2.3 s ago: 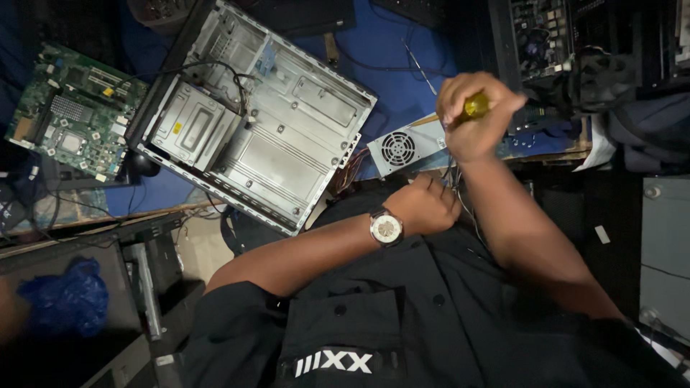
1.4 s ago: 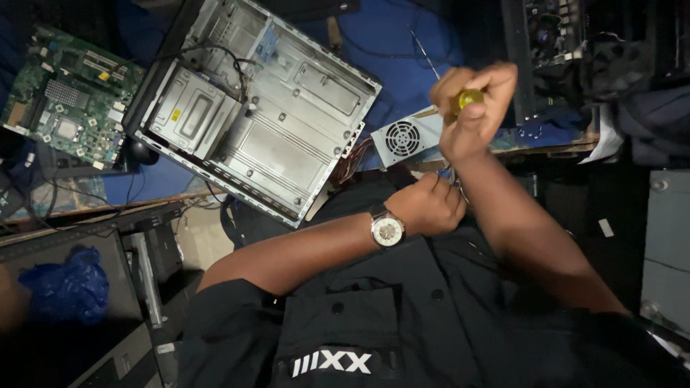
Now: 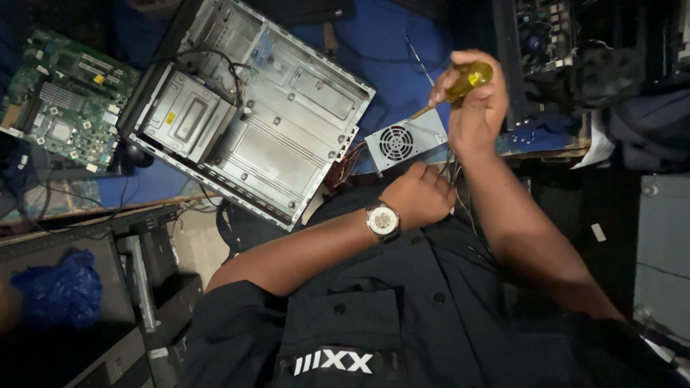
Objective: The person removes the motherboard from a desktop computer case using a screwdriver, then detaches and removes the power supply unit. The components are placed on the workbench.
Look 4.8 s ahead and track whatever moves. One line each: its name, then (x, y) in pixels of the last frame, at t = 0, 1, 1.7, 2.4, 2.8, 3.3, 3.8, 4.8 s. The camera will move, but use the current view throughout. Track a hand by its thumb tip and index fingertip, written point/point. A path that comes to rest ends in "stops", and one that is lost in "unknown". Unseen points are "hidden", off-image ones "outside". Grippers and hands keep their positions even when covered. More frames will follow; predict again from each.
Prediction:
yellow-handled screwdriver: (457, 88) (403, 100) (377, 139) (352, 201) (352, 200) (352, 212) (377, 135) (379, 120)
left hand: (442, 198)/(439, 193) (426, 113)/(411, 106) (408, 129)/(394, 125) (382, 177)/(380, 172) (383, 176)/(379, 169) (385, 179)/(380, 172) (385, 137)/(379, 132) (375, 136)/(374, 129)
right hand: (487, 91)/(460, 63) (443, 88)/(430, 75) (394, 127)/(391, 122) (479, 165)/(477, 158) (532, 142)/(533, 139) (508, 155)/(511, 152) (401, 160)/(397, 111) (402, 138)/(387, 106)

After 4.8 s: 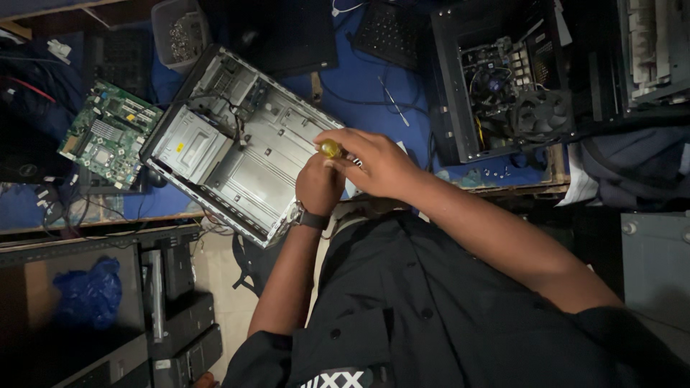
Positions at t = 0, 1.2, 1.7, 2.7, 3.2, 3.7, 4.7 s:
yellow-handled screwdriver: (331, 150) (330, 153) (338, 155) (360, 139) (344, 135) (343, 140) (333, 150)
grey metal power supply unit: (369, 167) (369, 167) (369, 167) (361, 162) (355, 162) stops
right hand: (336, 164)/(318, 137) (331, 164)/(315, 139) (320, 164)/(314, 139) (332, 130)/(344, 149) (320, 132)/(330, 140) (344, 123)/(352, 150) (324, 131)/(353, 158)

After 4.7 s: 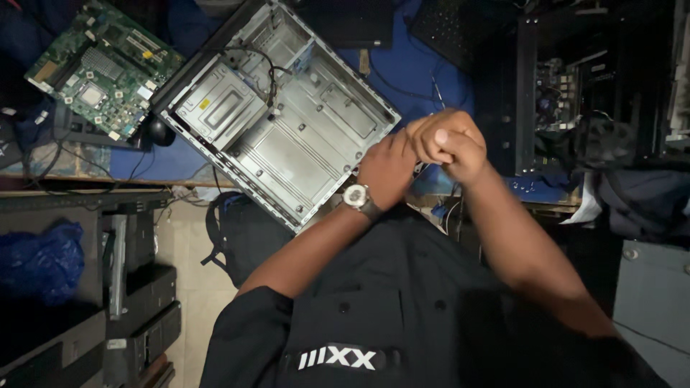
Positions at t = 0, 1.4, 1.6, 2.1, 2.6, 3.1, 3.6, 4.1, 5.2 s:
yellow-handled screwdriver: (440, 147) (428, 144) (422, 127) (423, 140) (420, 155) (387, 157) (344, 169) (370, 165) (396, 134)
grey metal power supply unit: (423, 162) (421, 162) (420, 159) (419, 159) (424, 148) (424, 148) (424, 148) (424, 148) (417, 148)
left hand: (411, 161)/(412, 145) (409, 159)/(415, 147) (412, 150)/(410, 134) (406, 156)/(409, 146) (404, 160)/(410, 149) (395, 159)/(402, 149) (369, 172)/(372, 162) (384, 180)/(385, 167) (406, 185)/(389, 153)
right hand: (450, 126)/(449, 158) (442, 129)/(422, 151) (449, 134)/(433, 120) (444, 136)/(422, 131) (468, 131)/(422, 134) (394, 171)/(393, 152) (388, 161)/(391, 158) (425, 176)/(424, 174) (524, 193)/(532, 189)

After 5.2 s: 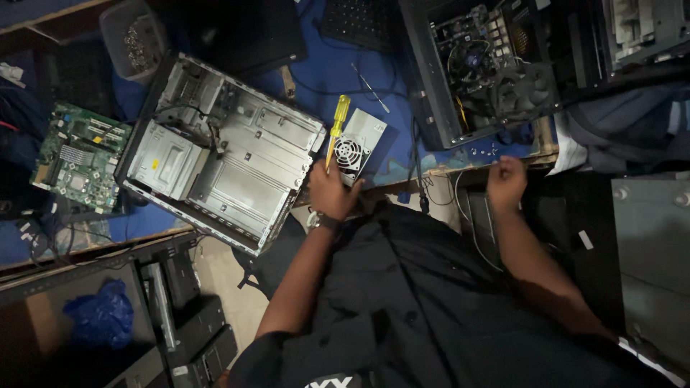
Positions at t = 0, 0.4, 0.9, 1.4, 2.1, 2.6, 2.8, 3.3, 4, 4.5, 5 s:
yellow-handled screwdriver: (334, 137) (333, 131) (336, 127) (396, 159) (335, 146) (342, 141) (348, 143) (358, 153) (416, 148) stops
grey metal power supply unit: (356, 145) (356, 143) (357, 142) (357, 147) (356, 146) (364, 153) (369, 159) (368, 164) stops
square metal fan grille: (348, 153) (348, 153) (348, 153) (406, 178) (454, 130) stops
left hand: (360, 182)/(334, 157) (366, 173)/(331, 147) (363, 166)/(334, 145) (402, 205)/(389, 164) (362, 182)/(333, 154) (353, 189)/(339, 153) (351, 191)/(343, 155) (352, 187)/(356, 165) (405, 167)/(410, 154) stops
right hand: (493, 154)/(501, 148) (458, 205)/(462, 197) (442, 197)/(441, 190) (416, 178)/(411, 177) (463, 140)/(481, 140) (486, 143)/(475, 149) (457, 168)/(446, 175) (406, 188)/(404, 182) (412, 159)/(412, 131) stops

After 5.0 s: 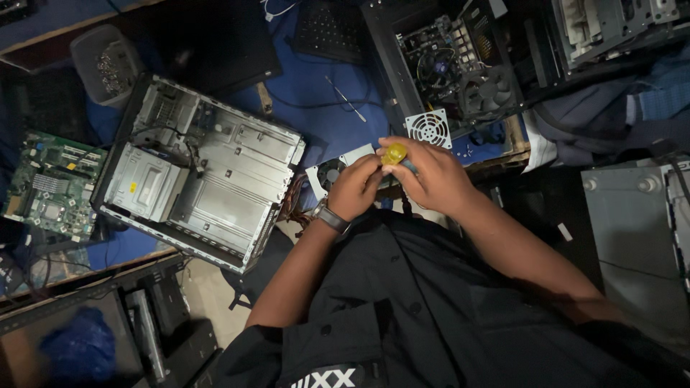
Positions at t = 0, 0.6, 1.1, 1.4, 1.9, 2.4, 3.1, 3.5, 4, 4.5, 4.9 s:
yellow-handled screwdriver: (394, 155) (393, 162) (383, 183) (393, 152) (396, 161) (401, 163) (400, 161) (401, 164) (382, 168) (383, 165) (385, 160)
left hand: (382, 174)/(387, 164) (383, 179)/(380, 161) (345, 181)/(344, 156) (370, 182)/(366, 153) (383, 173)/(386, 167) (384, 174)/(387, 168) (382, 177)/(386, 168) (383, 179)/(388, 165) (381, 177)/(382, 162) (386, 177)/(385, 162) (376, 173)/(379, 162)
right hand: (388, 167)/(386, 139) (394, 167)/(380, 151) (392, 180)/(395, 192) (421, 143)/(400, 148) (402, 133)/(388, 164) (397, 139)/(401, 175) (407, 152)/(388, 160) (385, 161)/(387, 168) (360, 184)/(380, 160) (350, 175)/(375, 156) (369, 169)/(379, 144)

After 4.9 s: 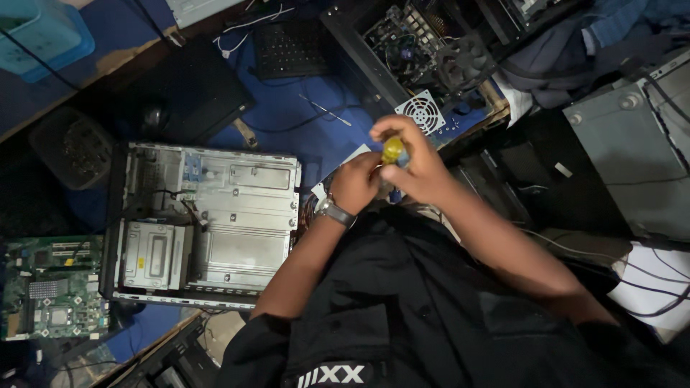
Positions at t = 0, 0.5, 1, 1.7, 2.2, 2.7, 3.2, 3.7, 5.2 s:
yellow-handled screwdriver: (391, 153) (345, 170) (338, 181) (311, 199) (307, 203) (315, 166) (319, 169) (309, 172) (408, 136)
left hand: (380, 170)/(380, 158) (374, 169)/(369, 164) (372, 179)/(366, 174) (353, 188)/(346, 184) (344, 190)/(337, 188) (320, 198)/(312, 183) (342, 216)/(322, 183) (347, 213)/(315, 184) (394, 162)/(397, 147)
right hand: (388, 164)/(387, 139) (397, 178)/(398, 170) (396, 171)/(390, 171) (447, 131)/(447, 131) (452, 127)/(452, 124) (390, 187)/(391, 162) (373, 185)/(354, 157) (381, 196)/(371, 165) (401, 148)/(400, 111)

